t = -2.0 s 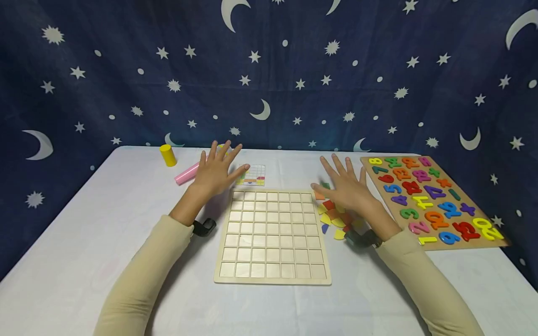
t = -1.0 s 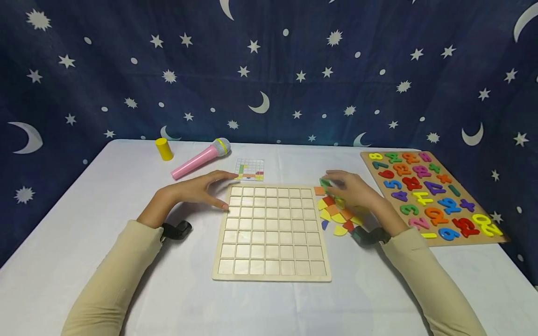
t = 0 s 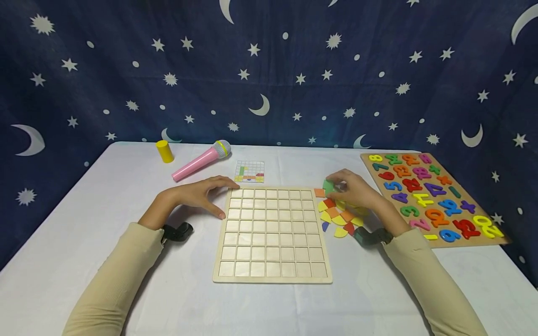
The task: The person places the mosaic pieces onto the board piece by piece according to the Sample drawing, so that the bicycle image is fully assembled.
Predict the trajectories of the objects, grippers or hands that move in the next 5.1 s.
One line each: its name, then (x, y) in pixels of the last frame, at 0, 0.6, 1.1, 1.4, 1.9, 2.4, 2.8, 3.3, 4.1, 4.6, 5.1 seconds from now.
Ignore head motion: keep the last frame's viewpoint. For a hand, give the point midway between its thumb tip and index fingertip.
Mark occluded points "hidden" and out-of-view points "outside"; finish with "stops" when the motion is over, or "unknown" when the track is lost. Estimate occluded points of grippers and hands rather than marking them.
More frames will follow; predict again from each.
green square tile: (329, 187) (332, 187) (333, 185) (329, 185) (317, 189) (297, 201) (283, 209) (265, 213) (250, 211) (247, 214) (247, 214)
right hand: (329, 188) (336, 184) (337, 183) (334, 182) (322, 187) (300, 199) (286, 207) (268, 211) (253, 210) stops

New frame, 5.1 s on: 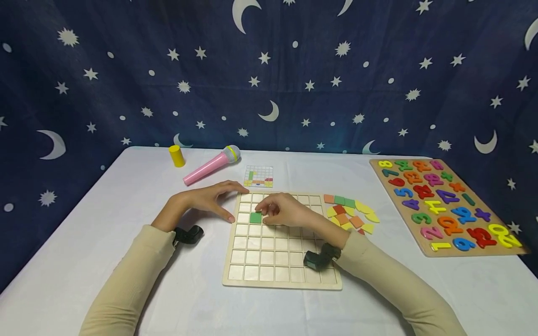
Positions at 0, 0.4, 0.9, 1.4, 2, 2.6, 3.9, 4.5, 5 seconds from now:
green square tile: (340, 200) (340, 200) (340, 200) (340, 200) (340, 200) (340, 200) (338, 199) (328, 197) (315, 197)
right hand: (261, 218) (265, 216) (279, 211) (302, 204) (328, 196) (340, 197) (342, 198) (333, 195) (320, 195)

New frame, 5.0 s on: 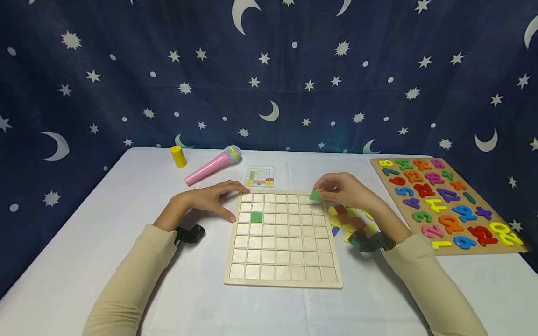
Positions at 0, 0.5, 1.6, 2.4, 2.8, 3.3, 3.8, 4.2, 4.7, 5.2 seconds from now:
green square tile: (315, 196) (297, 202) (257, 225) stops
right hand: (320, 194) (300, 200) (258, 222) (259, 228) (260, 230) (273, 226) (296, 217) (315, 205) (335, 198) (347, 202)

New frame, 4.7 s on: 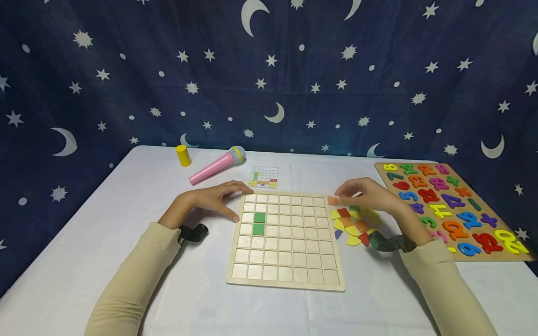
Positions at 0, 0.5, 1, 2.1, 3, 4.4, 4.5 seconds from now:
green square tile: (354, 206) (354, 206) (351, 202) (346, 200) (318, 206) (264, 241) (263, 241)
right hand: (339, 200) (350, 205) (352, 203) (346, 201) (319, 207) (265, 244) (264, 245)

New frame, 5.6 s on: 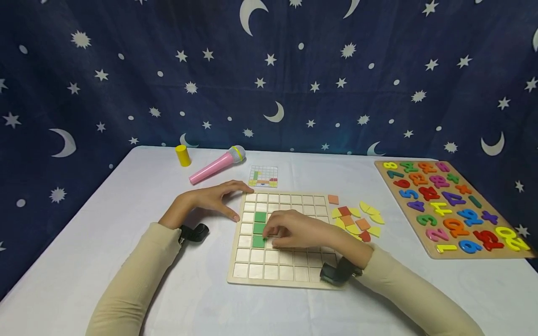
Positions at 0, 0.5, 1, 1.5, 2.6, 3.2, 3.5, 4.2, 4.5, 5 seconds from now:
yellow quarter-circle tile: (336, 213) (336, 213) (336, 213) (336, 213) (338, 211) (336, 211) (336, 210) (330, 208) (319, 211) (300, 212)
right hand: (270, 243) (290, 235) (314, 219) (335, 211) (340, 214) (337, 213) (337, 212) (328, 211) (318, 214) (298, 216)

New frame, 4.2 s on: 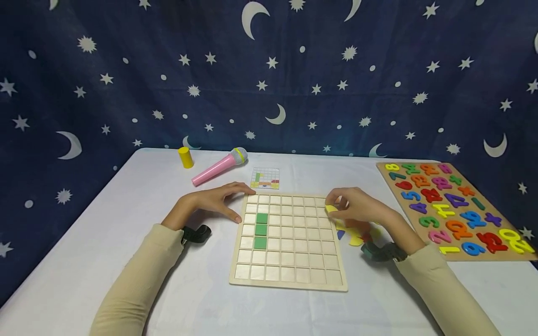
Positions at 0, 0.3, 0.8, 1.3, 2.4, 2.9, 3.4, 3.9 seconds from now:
yellow quarter-circle tile: (331, 209) (320, 212) (301, 213) (284, 221) (273, 219) stops
right hand: (330, 212) (320, 215) (299, 217) (282, 225) (278, 224) (299, 216) (321, 219) (338, 226)

